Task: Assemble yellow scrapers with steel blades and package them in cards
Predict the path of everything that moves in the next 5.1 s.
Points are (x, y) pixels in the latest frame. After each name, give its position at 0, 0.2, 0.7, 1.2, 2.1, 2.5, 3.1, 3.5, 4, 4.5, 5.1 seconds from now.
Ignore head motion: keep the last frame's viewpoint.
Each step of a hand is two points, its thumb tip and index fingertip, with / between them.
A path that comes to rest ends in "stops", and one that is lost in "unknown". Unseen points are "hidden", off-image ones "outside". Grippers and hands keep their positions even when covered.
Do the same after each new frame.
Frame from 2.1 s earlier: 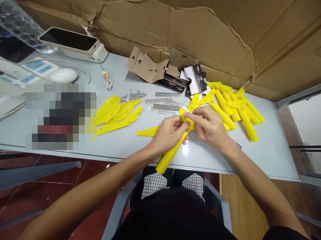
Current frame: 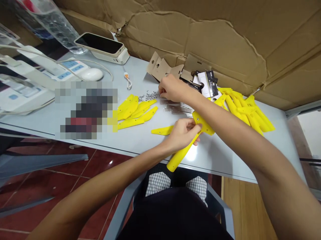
left hand: (202, 126)/(203, 131) (201, 125)/(202, 131) (202, 126)/(204, 129) (201, 125)/(202, 130) (200, 124)/(202, 128) (200, 122)/(201, 127) (200, 124)/(201, 129) (201, 124)/(201, 129) (201, 125)/(200, 130) (201, 124)/(203, 128) (208, 129)/(208, 131)
right hand: (165, 95)/(162, 96) (165, 94)/(162, 95) (208, 123)/(207, 127) (211, 129)/(209, 133) (209, 128)/(206, 131) (177, 93)/(172, 97) unknown

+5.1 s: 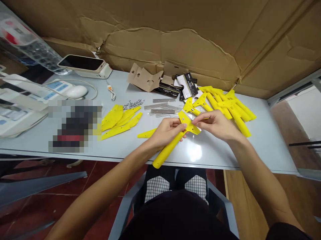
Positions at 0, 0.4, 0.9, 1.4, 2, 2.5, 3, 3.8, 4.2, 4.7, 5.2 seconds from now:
yellow scraper with steel blade: (177, 137) (180, 135) (184, 133) (185, 130) (186, 133) (186, 134) (183, 135) stops
left hand: (189, 126)/(190, 128) (192, 123)/(182, 113) (188, 132)/(191, 117) (188, 127)/(188, 116) (194, 128)/(196, 121) (199, 128)/(193, 126) stops
right hand: (195, 124)/(191, 125) (198, 124)/(193, 124) (202, 122)/(195, 120) (202, 123)/(195, 121) (197, 113)/(193, 111) (202, 112)/(199, 109) (202, 124)/(199, 124) (202, 123)/(199, 125) (202, 122)/(199, 125) (202, 123)/(201, 125) (202, 122)/(203, 124)

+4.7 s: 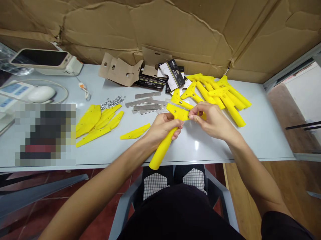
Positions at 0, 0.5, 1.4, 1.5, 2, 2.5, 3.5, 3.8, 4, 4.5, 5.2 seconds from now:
small screwdriver with clear purple handle: hidden hidden hidden hidden hidden hidden (213, 127) (216, 126) (213, 122) (207, 117) (203, 115)
right hand: (190, 117)/(190, 119) (190, 116)/(191, 118) (187, 114)/(188, 117) (187, 114)/(189, 116) (183, 116)/(187, 110) (187, 114)/(187, 110) (211, 131)/(210, 126) (214, 126)/(210, 126) (210, 121)/(206, 123) (205, 117)/(201, 118) (203, 115)/(207, 119)

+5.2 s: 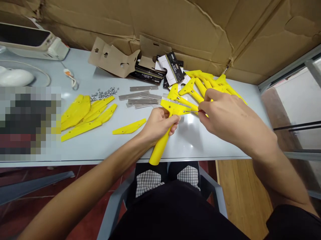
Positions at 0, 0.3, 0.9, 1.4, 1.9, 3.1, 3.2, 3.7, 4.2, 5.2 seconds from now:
small screwdriver with clear purple handle: (203, 112) (204, 108) (201, 98) (201, 99) (203, 97) (203, 104) (204, 104) (206, 106) stops
right hand: (203, 112)/(206, 117) (210, 108)/(203, 111) (202, 100)/(196, 99) (203, 102)/(200, 98) (201, 100)/(198, 98) (201, 108)/(198, 107) (201, 108)/(199, 107) (208, 109)/(204, 106) (206, 108)/(203, 105) (205, 107)/(206, 107)

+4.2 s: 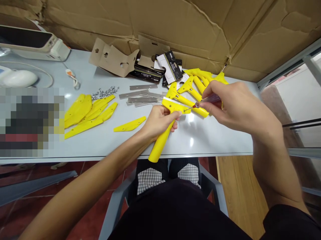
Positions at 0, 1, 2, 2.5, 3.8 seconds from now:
small screwdriver with clear purple handle: (204, 102) (205, 101) (203, 103) (203, 104) (207, 112)
right hand: (203, 104)/(200, 102) (202, 103)/(203, 104) (202, 106)/(205, 102) (202, 104)/(212, 107) (203, 112)/(199, 107)

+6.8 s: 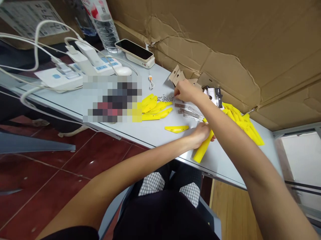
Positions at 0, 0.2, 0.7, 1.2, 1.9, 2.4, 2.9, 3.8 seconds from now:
yellow scraper with steel blade: (206, 141) (207, 141) (215, 140) (214, 137) (216, 139) (216, 139) (216, 139) (213, 140)
left hand: (217, 126)/(216, 128) (217, 127)/(218, 127) (227, 137)/(222, 131) (227, 135)/(226, 128) (231, 138)/(228, 130) (231, 140)/(229, 130) (231, 140)/(229, 130) (226, 135)/(221, 128)
right hand: (178, 97)/(175, 97) (179, 97)/(175, 99) (223, 108)/(222, 111) (232, 128)/(230, 129) (234, 130)/(233, 131) (229, 130)/(234, 129) (235, 130)/(236, 127) (211, 105)/(208, 105)

